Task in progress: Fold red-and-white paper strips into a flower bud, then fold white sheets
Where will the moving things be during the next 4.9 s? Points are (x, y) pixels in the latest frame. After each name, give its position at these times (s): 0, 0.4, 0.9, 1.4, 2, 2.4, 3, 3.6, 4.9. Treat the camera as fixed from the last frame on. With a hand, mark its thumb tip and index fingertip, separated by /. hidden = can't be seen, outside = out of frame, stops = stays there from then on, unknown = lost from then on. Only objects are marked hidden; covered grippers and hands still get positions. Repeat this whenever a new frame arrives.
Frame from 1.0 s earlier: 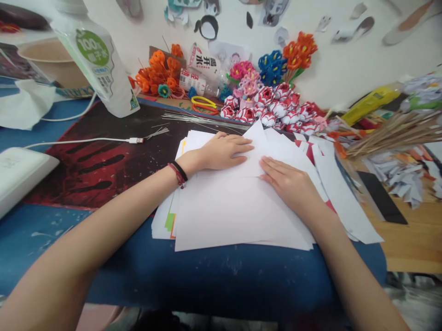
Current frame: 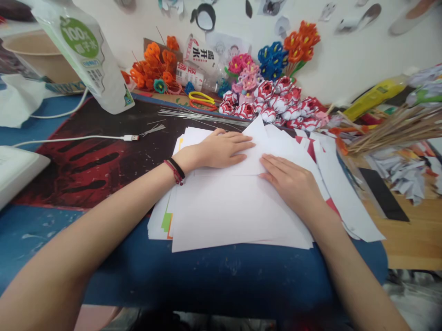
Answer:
left hand: (245, 157)/(256, 145) (245, 157)/(257, 146) (245, 157)/(257, 145) (246, 157)/(255, 143) (245, 158)/(257, 148) (242, 160)/(248, 157) (244, 159)/(249, 157) (243, 160)/(248, 157) (245, 158)/(252, 154)
right hand: (263, 174)/(260, 160) (259, 173)/(254, 153) (263, 171)/(254, 153) (254, 168)/(244, 153) (241, 180)/(237, 172) (226, 175)/(242, 179) (226, 178)/(247, 183) (227, 179)/(252, 183) (235, 179)/(259, 187)

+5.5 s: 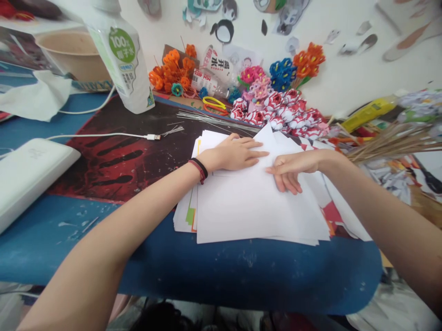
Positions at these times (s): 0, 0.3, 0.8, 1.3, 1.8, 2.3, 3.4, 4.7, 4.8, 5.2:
left hand: (259, 160)/(269, 153) (259, 160)/(269, 153) (259, 160)/(268, 153) (257, 160)/(261, 159) (259, 160)/(269, 153) (259, 160)/(269, 153) (259, 159)/(268, 153) (258, 159)/(266, 148) (258, 159)/(263, 148) (260, 157)/(258, 157)
right hand: (265, 173)/(282, 192) (265, 172)/(286, 185) (276, 182)/(301, 194) (252, 174)/(269, 180) (252, 177)/(268, 184) (251, 178)/(267, 183) (276, 183)/(291, 188) (272, 140)/(265, 138) (264, 139)/(254, 133) (264, 134)/(255, 130)

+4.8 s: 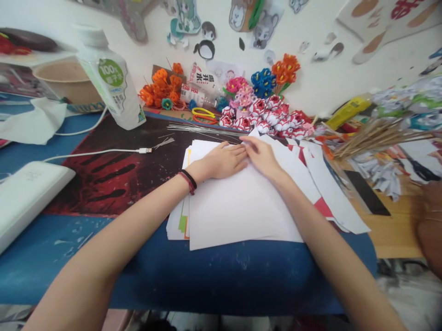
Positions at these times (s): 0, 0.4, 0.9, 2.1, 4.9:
left hand: (246, 163)/(251, 152) (248, 162)/(246, 161) (256, 183)/(251, 183) (217, 186)/(208, 186) (242, 176)/(239, 181)

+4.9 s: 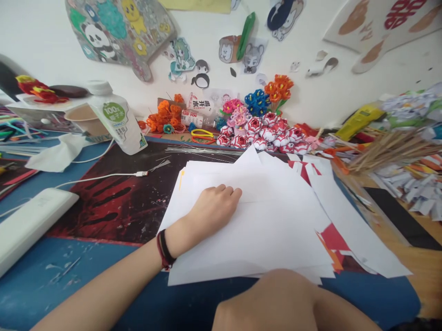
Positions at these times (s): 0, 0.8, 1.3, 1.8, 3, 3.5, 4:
left hand: (234, 199)/(232, 203) (217, 181)/(214, 183) (216, 182)/(215, 182) (217, 182)/(215, 182) (216, 182)/(216, 183) (232, 202)/(222, 209) (229, 204)/(219, 212)

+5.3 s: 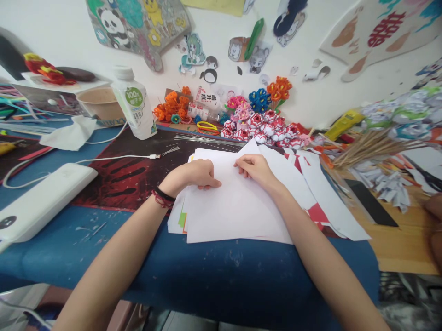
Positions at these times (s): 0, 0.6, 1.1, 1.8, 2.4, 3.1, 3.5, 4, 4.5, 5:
folded white paper sheet: (240, 171) (240, 171) (240, 171) (240, 171) (240, 171) (238, 170) (239, 169) (239, 158) (245, 131) (225, 132)
left hand: (218, 186)/(207, 189) (209, 186)/(195, 188) (199, 180)/(185, 183) (219, 172)/(212, 161) (219, 174)/(211, 162) (219, 174)/(213, 163) (218, 173)/(212, 162) (220, 156)/(214, 148) (208, 126)/(207, 137) (181, 130)/(180, 126)
right hand: (236, 161)/(235, 166) (236, 162)/(235, 167) (237, 162)/(235, 167) (247, 161)/(240, 158) (264, 164)/(253, 153) (246, 168)/(249, 162) (246, 169)/(251, 163) (262, 154)/(266, 143) (295, 137)/(295, 128) (257, 163)/(257, 139)

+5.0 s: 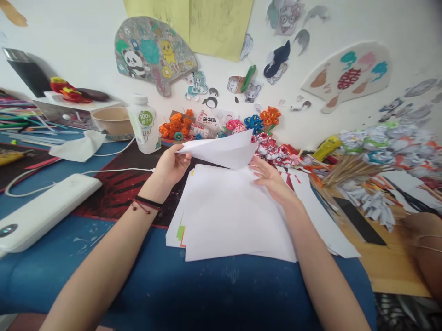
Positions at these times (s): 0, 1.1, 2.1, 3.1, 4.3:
folded white paper sheet: (224, 151) (239, 191) (236, 201) (242, 197) (233, 205)
left hand: (185, 148)/(185, 144) (194, 159)/(189, 162) unknown
right hand: (252, 180)/(252, 158) (253, 186)/(259, 197) (236, 206)/(223, 199) (241, 207)/(246, 220) (251, 197)/(248, 192)

